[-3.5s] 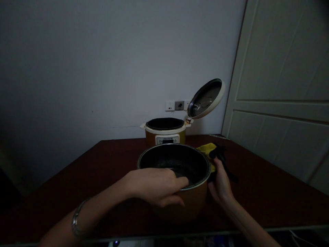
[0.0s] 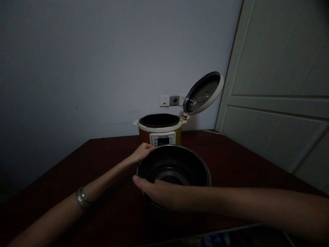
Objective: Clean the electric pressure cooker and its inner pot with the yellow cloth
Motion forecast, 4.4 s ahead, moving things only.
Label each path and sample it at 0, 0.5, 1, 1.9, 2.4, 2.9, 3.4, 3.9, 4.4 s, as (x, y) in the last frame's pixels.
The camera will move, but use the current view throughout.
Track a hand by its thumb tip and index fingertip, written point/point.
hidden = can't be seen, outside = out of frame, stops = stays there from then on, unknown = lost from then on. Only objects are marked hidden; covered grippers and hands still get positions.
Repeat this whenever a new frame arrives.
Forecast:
yellow and gray cloth: hidden hidden hidden (160, 194) (168, 200) (170, 204) (165, 203) (145, 172) (153, 158)
left hand: (157, 148)/(153, 155) (158, 149)/(153, 155) (158, 149)/(153, 156) (157, 148)/(151, 152) (166, 207)/(163, 207) (180, 224)/(172, 206) (164, 222)/(170, 201) (143, 181)/(147, 182) (154, 162)/(155, 161)

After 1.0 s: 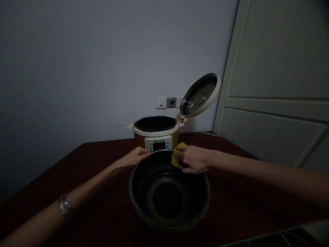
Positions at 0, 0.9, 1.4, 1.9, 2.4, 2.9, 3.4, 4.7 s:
yellow and gray cloth: hidden (154, 205) (161, 209) (164, 213) (158, 217) (138, 183) (147, 165) (139, 179)
left hand: (153, 155)/(148, 162) (152, 154)/(146, 158) (160, 227)/(157, 226) (176, 246)/(167, 223) outside/(164, 219) (135, 195)/(139, 195) (148, 170)/(150, 168) (147, 186)/(140, 179)

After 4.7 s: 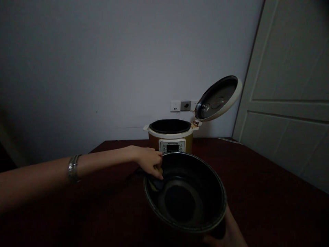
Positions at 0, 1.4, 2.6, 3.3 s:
golden inner pot with dark interior: (185, 195) (185, 199) (203, 164) (168, 100)
yellow and gray cloth: (153, 177) (123, 182) stops
left hand: (162, 183)/(155, 176) (140, 202)/(153, 164) (145, 168)/(153, 129) (150, 97)/(154, 91)
right hand: (201, 227)/(211, 187) (210, 222)/(225, 182) (253, 160)/(232, 133) (189, 90)/(187, 86)

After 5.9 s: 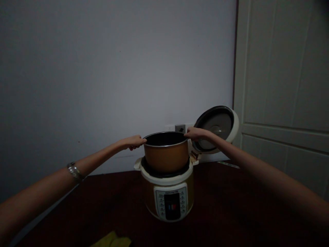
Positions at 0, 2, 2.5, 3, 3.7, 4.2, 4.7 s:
golden inner pot with dark interior: (166, 152) (166, 162) stops
left hand: (148, 143)/(141, 145) (147, 159)/(141, 166) (147, 160)/(142, 164) (148, 160)/(141, 165) (136, 150)/(135, 148) (129, 156)/(131, 155) (136, 159)/(139, 162)

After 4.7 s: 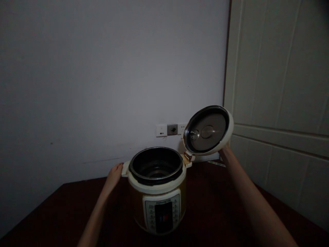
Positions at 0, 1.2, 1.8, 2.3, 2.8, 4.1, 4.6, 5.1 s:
white hinged pressure cooker lid: (208, 130) hidden (175, 134) (159, 152) (157, 163) (157, 167) stops
left hand: (123, 164)/(127, 166) (124, 164)/(127, 167) (124, 164)/(128, 167) (124, 164)/(128, 167) (124, 165)/(128, 168) (125, 164)/(127, 168) (125, 164)/(127, 168) (116, 161)/(118, 158)

